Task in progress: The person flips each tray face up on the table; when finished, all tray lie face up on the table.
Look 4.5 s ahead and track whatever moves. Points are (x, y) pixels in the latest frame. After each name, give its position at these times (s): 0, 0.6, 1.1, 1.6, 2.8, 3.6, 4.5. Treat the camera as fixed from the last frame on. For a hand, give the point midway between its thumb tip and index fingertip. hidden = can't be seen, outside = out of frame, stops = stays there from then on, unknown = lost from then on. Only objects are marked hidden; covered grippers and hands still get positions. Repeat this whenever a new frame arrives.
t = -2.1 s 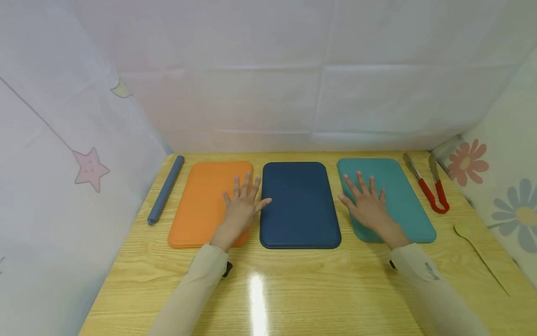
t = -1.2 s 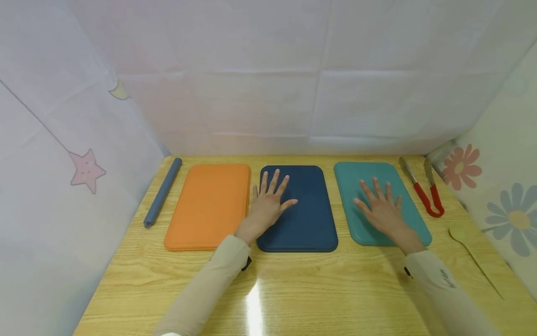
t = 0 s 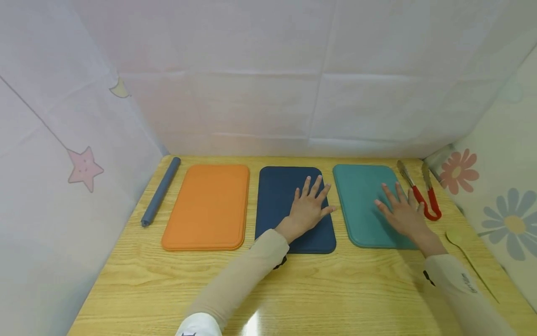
left hand: (326, 195) (348, 202) (352, 205) stops
right hand: (373, 193) (377, 192) (379, 194) (384, 194) (387, 195) (400, 195) (406, 180)

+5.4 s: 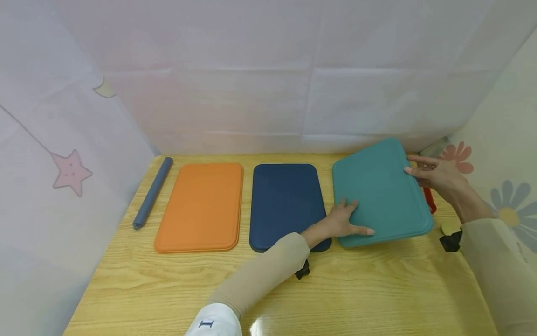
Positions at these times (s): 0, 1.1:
left hand: (357, 213) (364, 225)
right hand: (399, 161) (394, 149)

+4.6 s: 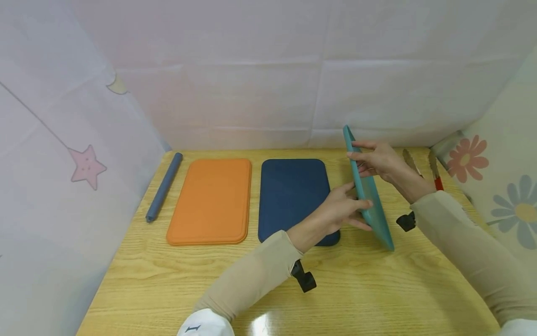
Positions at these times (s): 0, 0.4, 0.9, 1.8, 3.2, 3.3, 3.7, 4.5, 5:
teal tray: (368, 189) (366, 191) (364, 193) (370, 200) (385, 204) stops
left hand: (360, 191) (354, 196) (349, 198) (337, 188) (339, 196) (340, 195) (342, 195) (341, 195) (339, 200)
right hand: (343, 148) (354, 152) (378, 189) (387, 200) (410, 193) (411, 192) (413, 191) (413, 191) (400, 183)

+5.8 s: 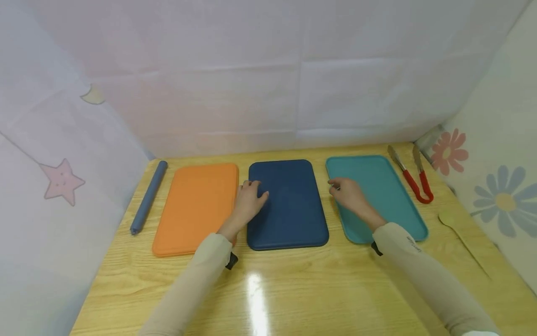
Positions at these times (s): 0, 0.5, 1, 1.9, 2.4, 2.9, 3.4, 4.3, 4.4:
navy blue tray: (285, 203) (285, 203) (286, 203) (286, 202) (288, 201) (289, 199) (292, 198) (294, 191) (294, 190)
left hand: (259, 188) (249, 200) (252, 203) (251, 203) (257, 212) (266, 234) (266, 238) (274, 235) (274, 235)
right hand: (323, 185) (306, 188) (303, 190) (311, 182) (310, 180) (311, 177) (313, 172) (306, 152) (305, 150)

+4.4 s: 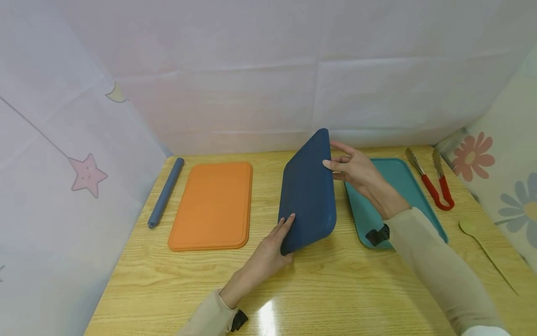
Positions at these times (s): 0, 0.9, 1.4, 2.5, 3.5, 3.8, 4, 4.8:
navy blue tray: (308, 191) (308, 186) (309, 185) (305, 195) (300, 198) (299, 200) (299, 201) (304, 208)
left hand: (286, 235) (295, 229) (301, 216) (293, 209) (277, 213) (269, 213) (264, 214) (258, 200)
right hand: (320, 151) (310, 141) (305, 139) (283, 151) (317, 177) (322, 190) (321, 194) (327, 197)

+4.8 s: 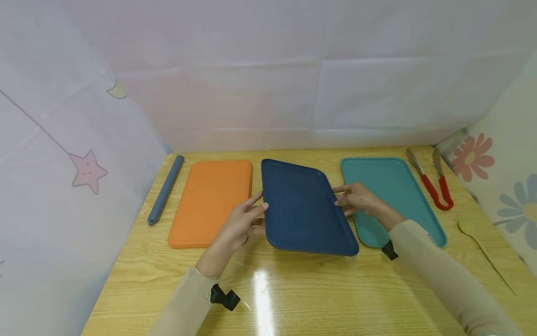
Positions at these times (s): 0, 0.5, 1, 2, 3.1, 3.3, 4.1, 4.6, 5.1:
left hand: (259, 198) (260, 204) (261, 201) (260, 199) (183, 201) (184, 200) (184, 200) (182, 200) (186, 197)
right hand: (327, 196) (332, 192) (330, 186) (329, 185) (281, 183) (263, 186) (237, 191) (235, 190) (237, 182)

